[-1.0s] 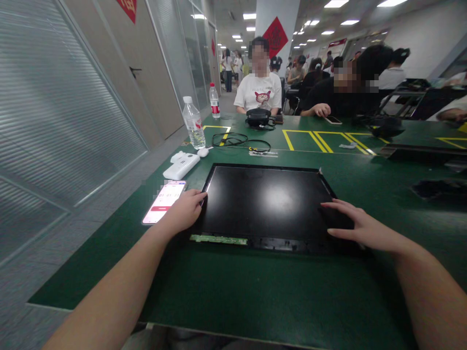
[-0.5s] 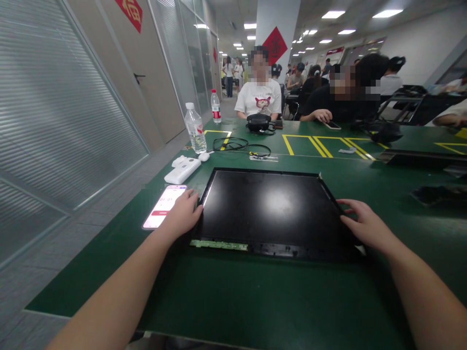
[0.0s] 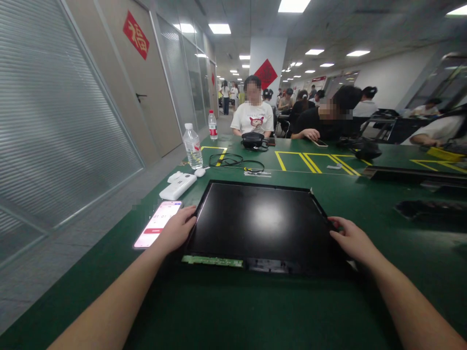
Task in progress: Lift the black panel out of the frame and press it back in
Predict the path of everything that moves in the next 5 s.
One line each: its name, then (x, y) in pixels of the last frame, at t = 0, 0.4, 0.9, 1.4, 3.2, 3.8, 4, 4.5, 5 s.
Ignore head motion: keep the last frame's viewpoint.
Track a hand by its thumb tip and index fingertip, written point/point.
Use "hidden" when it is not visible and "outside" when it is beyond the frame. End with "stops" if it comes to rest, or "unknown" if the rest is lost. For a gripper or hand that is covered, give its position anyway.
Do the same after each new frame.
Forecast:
thin glossy black panel: (261, 218) (259, 215) (260, 219) (258, 218) hidden (380, 201) (382, 202) (378, 206) (368, 206)
left hand: (197, 217)/(203, 212) (199, 212)/(199, 203) (211, 218)/(207, 205) (197, 219)/(204, 210) (206, 212)/(208, 204) (213, 231)/(216, 221) stops

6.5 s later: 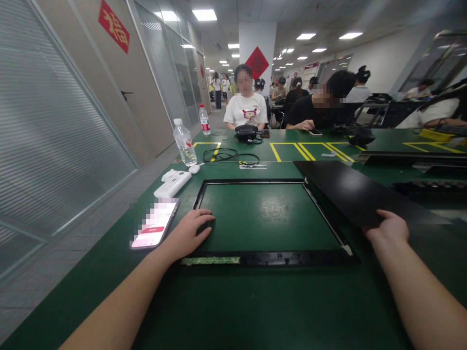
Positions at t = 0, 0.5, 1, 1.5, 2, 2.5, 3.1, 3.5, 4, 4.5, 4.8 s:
thin glossy black panel: (359, 190) (358, 190) (344, 187) (329, 184) (277, 200) (262, 207) (246, 199) (247, 199) (247, 204) (251, 207) (253, 207)
left hand: (211, 227)/(217, 221) (211, 228)/(216, 221) (210, 224)/(215, 217) (188, 196)/(204, 200) (178, 203)/(191, 191) (179, 198)/(188, 189) (174, 202)/(179, 187) (181, 207)/(183, 189) (189, 207)/(184, 194) (195, 209)/(192, 196) (198, 210)/(195, 197)

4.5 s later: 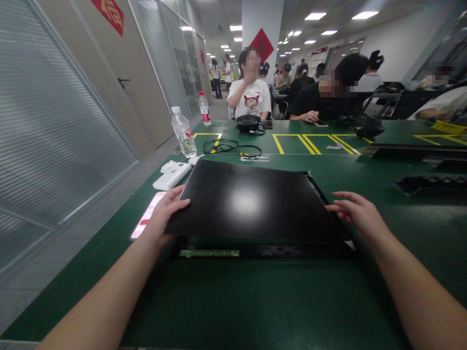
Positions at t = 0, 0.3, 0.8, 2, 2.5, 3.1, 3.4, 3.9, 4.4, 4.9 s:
left hand: (194, 201)/(191, 188) (196, 202)/(194, 189) (199, 203)/(197, 189) (203, 206)/(199, 192) stops
right hand: (332, 201)/(332, 196) (333, 201)/(333, 196) (333, 201)/(332, 198) (328, 205)/(327, 206) stops

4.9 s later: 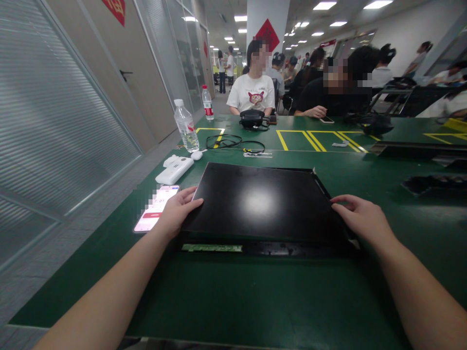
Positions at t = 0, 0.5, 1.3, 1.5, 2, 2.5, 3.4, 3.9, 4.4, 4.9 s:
right hand: (334, 205)/(331, 204) (334, 204)/(331, 206) (335, 204)/(331, 206) (335, 204)/(332, 207) (335, 205)/(332, 207) (333, 207)/(331, 209) (332, 206)/(331, 208) (337, 197)/(332, 198) stops

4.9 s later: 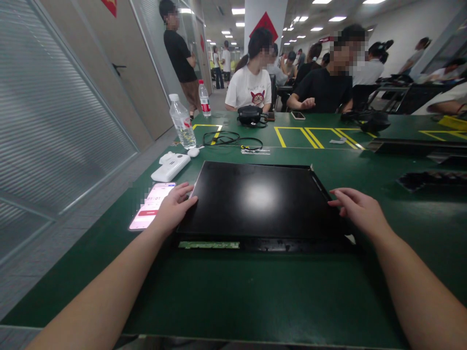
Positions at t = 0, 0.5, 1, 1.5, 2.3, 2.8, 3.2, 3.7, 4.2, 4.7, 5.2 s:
left hand: (198, 196)/(198, 188) (199, 201)/(198, 195) (200, 202)/(199, 196) (199, 203)/(200, 197) (202, 203)/(201, 195) (202, 203)/(201, 194) (203, 204)/(201, 195) (201, 204)/(200, 195) (208, 224)/(208, 198) (201, 236)/(213, 205) (200, 235)/(214, 210)

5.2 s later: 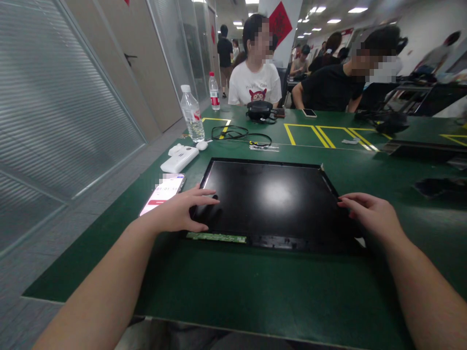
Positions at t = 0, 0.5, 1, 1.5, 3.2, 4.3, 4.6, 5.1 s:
left hand: (206, 228)/(220, 203) (206, 229)/(218, 207) (209, 204)/(211, 192) (200, 197)/(206, 192) (199, 197)/(206, 191) (197, 190)/(202, 186) (198, 183)/(198, 176) (208, 189)/(198, 173)

